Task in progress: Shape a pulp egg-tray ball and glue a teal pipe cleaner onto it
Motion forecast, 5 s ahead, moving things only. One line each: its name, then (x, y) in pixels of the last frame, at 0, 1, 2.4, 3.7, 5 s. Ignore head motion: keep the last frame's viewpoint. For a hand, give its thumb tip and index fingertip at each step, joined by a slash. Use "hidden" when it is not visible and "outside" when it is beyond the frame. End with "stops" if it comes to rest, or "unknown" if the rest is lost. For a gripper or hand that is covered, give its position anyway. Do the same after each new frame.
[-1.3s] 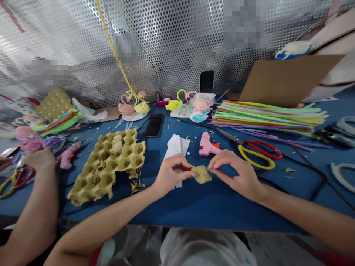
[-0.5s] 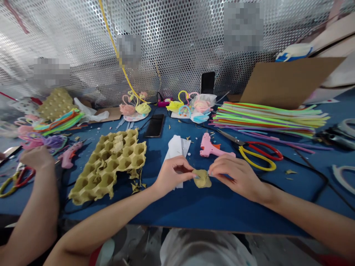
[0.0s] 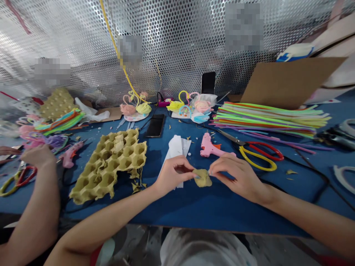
right hand: (213, 172)/(213, 175) (211, 169)/(210, 168) stops

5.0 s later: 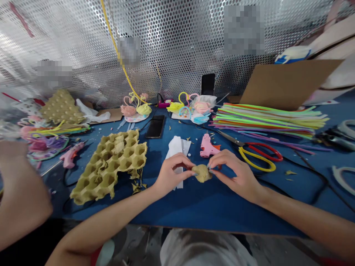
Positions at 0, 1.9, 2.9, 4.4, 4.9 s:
pulp egg-tray ball: (202, 174) (190, 151) (203, 170) (199, 168) (199, 169)
left hand: (198, 174)/(194, 168) (183, 156)/(185, 148) (195, 170)/(201, 165) (195, 167)/(196, 164) (194, 168)/(196, 164)

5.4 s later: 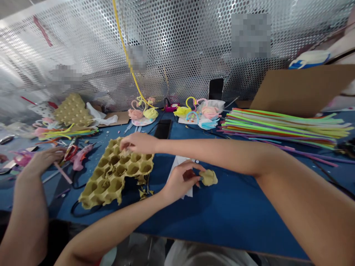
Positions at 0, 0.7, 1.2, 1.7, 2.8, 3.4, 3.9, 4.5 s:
right hand: (132, 146)/(124, 150) (185, 125)/(185, 125) (182, 124)/(182, 125) (116, 154)/(97, 158) (277, 124)/(274, 115) (283, 123)/(278, 114) (268, 130)/(262, 126) (265, 131)/(265, 130)

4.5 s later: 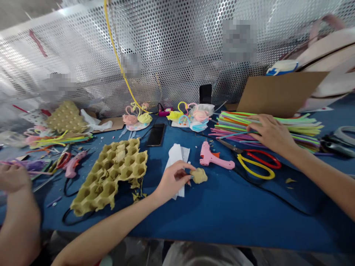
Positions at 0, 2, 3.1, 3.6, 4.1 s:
right hand: (250, 131)/(249, 131) (250, 126)/(249, 126) (243, 125)/(240, 122) (241, 125)/(239, 124) (241, 120)/(242, 118)

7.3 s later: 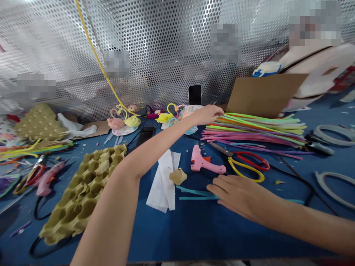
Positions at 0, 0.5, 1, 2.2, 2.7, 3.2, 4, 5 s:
multicolored pipe cleaner bundle: (252, 131) (254, 127) (251, 120) (255, 125) (254, 126) (255, 124) (256, 121) (258, 124)
small bunch of teal pipe cleaners: (236, 197) (243, 198) stops
single teal pipe cleaner: hidden hidden hidden (246, 130) (277, 102) (256, 194) stops
left hand: (216, 116)/(225, 116) (213, 109)/(222, 108) (222, 110)/(230, 108) (229, 116)/(228, 121) (210, 97)/(209, 104) (219, 186)/(217, 185) (221, 157)/(217, 160) (222, 153)/(222, 153)
right hand: (219, 197)/(210, 192) (233, 133)/(231, 117) (240, 116)/(235, 112) (244, 127)/(234, 118) (241, 127)/(233, 117) unknown

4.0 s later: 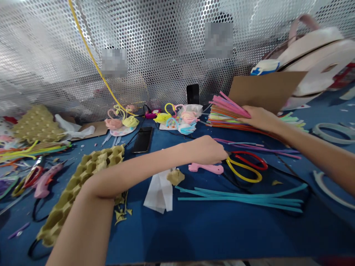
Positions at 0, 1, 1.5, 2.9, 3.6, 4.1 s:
multicolored pipe cleaner bundle: (254, 120) (255, 123) (255, 122) (254, 130) stops
left hand: (217, 157)/(214, 160) (219, 153)/(219, 153) (217, 149)/(216, 148) (216, 106)/(219, 109) (210, 112)/(212, 111) (212, 116)/(212, 117)
right hand: (236, 119)/(237, 112) (242, 120)/(239, 120) (247, 116)/(241, 117) (239, 126)/(227, 124) (234, 123)/(231, 116) (235, 122)/(231, 117)

